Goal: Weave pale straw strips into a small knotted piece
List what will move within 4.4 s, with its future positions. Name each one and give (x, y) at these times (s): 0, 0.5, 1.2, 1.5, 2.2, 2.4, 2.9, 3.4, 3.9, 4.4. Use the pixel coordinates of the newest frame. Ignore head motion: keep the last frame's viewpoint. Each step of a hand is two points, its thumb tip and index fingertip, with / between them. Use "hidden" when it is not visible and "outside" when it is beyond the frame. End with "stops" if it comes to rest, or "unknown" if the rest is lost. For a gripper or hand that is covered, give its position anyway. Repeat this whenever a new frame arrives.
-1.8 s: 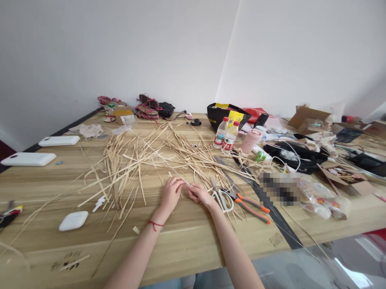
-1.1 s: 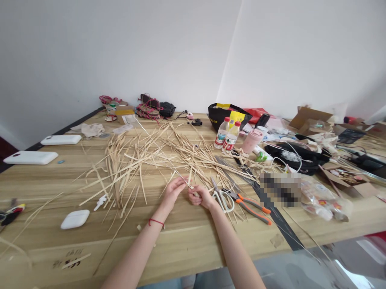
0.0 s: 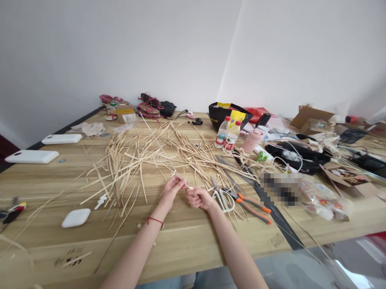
small knotted straw piece on a thin stem: (189, 188) (188, 187) (186, 184) (187, 184) (192, 179) (194, 179) (191, 180) stops
left hand: (186, 181)/(184, 182) (186, 181)/(187, 185) (184, 179)/(182, 184) (183, 181)/(181, 188) (182, 183)/(184, 189) (188, 189)/(192, 183) (187, 188)/(190, 180) (185, 187)/(188, 184) (187, 189)/(189, 185) (190, 190)/(190, 190)
right hand: (190, 195)/(193, 194) (187, 192)/(191, 194) (188, 186)/(186, 186) (188, 185)/(187, 181) (192, 182)/(190, 181) (195, 179)/(194, 180) (191, 181)/(189, 183) stops

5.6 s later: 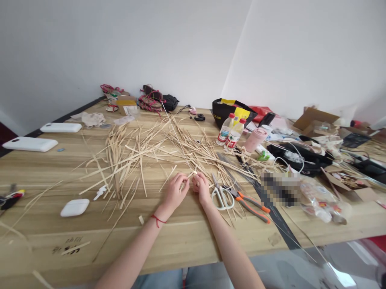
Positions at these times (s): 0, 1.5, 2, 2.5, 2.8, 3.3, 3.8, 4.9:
small knotted straw piece on a thin stem: (195, 173) (195, 177) (197, 177) (197, 177) (199, 179) (199, 182) (195, 178) (187, 179)
left hand: (189, 182)/(190, 184) (194, 183)/(195, 186) (196, 190)/(196, 195) (197, 192)/(196, 198) (199, 193)/(197, 198) (199, 193)/(197, 199) (189, 182)/(190, 186) (182, 175)/(181, 179)
right hand: (196, 176)/(193, 176) (197, 175)/(196, 175) (199, 174)/(196, 175) (200, 173)/(194, 174) (200, 173)/(195, 177) (198, 174)/(197, 179) (199, 173)/(194, 180) (190, 180)/(190, 188)

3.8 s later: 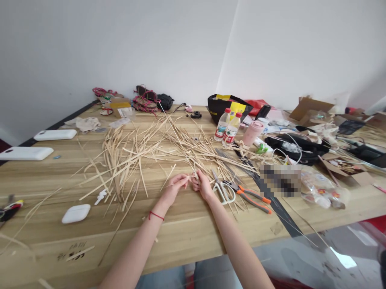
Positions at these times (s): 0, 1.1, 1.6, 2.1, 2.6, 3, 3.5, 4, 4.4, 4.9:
small knotted straw piece on a thin stem: (195, 175) (187, 177) (190, 179) (194, 178) (195, 176) (200, 173) (204, 170) stops
long pale straw strip: hidden hidden hidden hidden hidden (148, 167) (176, 184) stops
left hand: (188, 179)/(190, 183) (182, 173)/(181, 177) (185, 175)/(183, 174) (157, 162)/(158, 160) (139, 153)/(139, 156) (185, 174)/(190, 173) (190, 177)/(191, 176) (189, 179)/(191, 176) (189, 184)/(193, 180) (189, 184)/(193, 180)
right hand: (198, 169)/(194, 178) (190, 177)/(190, 185) (189, 178)/(192, 182) (192, 178)/(194, 180) (194, 181)/(194, 178) (198, 180)/(199, 175) (202, 178)/(201, 169) stops

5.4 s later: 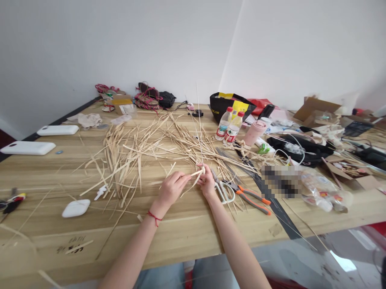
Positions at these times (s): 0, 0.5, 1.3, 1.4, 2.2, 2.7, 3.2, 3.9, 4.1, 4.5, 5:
small knotted straw piece on a thin stem: (203, 170) (202, 170) (200, 171) (200, 171) (200, 170) (198, 172) (189, 177) (185, 179) (185, 178) (185, 180) (193, 176)
long pale straw strip: (174, 182) (173, 183) (167, 184) (167, 184) (169, 181) (167, 181) (160, 178) (155, 180) (156, 180) (155, 179) (157, 172)
left hand: (188, 182)/(191, 178) (189, 183)/(192, 179) (191, 184)/(194, 182) (191, 184)/(194, 183) (190, 183)/(192, 182) (189, 182)/(191, 180) (184, 178)/(187, 176) (181, 175)/(183, 173) stops
right hand: (201, 177)/(199, 167) (201, 178)/(198, 167) (199, 179)/(196, 168) (199, 179)/(196, 168) (200, 173)/(197, 169) (198, 174)/(196, 172) (189, 181)/(185, 181) (184, 183)/(180, 182) (184, 182)/(179, 182) (184, 185)/(179, 183) (192, 176)/(187, 178)

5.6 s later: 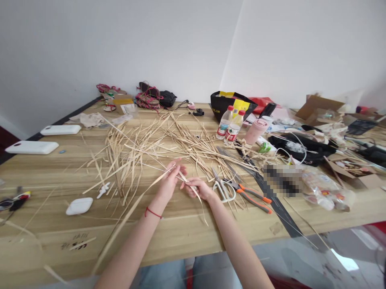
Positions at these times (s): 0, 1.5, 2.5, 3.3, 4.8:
small knotted straw piece on a thin stem: (186, 181) (190, 175) (192, 167) (190, 168) (189, 170)
long pale straw strip: (139, 199) (162, 135) (130, 194) (134, 179) (144, 160)
left hand: (181, 167)/(181, 159) (180, 168)/(182, 164) (181, 168)/(177, 167) (183, 170)/(177, 168) (184, 170)/(185, 171)
right hand: (187, 184)/(183, 187) (192, 179)/(184, 173) (192, 174)/(189, 163) (190, 174)/(187, 165) (189, 176)/(187, 164)

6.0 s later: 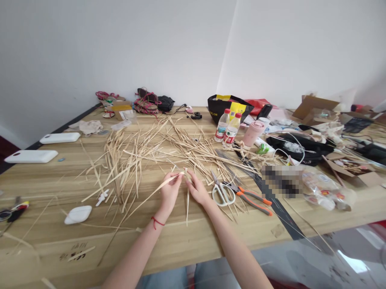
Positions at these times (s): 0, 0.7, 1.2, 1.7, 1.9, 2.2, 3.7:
long pale straw strip: (153, 193) (168, 147) (170, 144) (185, 142) (183, 141) (174, 145) (181, 121)
left hand: (183, 176)/(179, 176) (189, 181)/(188, 177) (187, 180)/(187, 173) (189, 180)/(185, 178) (190, 181)/(190, 181) (189, 180)/(188, 180) (186, 180)/(185, 179)
right hand: (187, 182)/(185, 170) (187, 186)/(186, 173) (186, 184)/(188, 175) (186, 183)/(191, 179) (186, 184)/(192, 179) (190, 179)/(191, 180) (191, 178)/(189, 177)

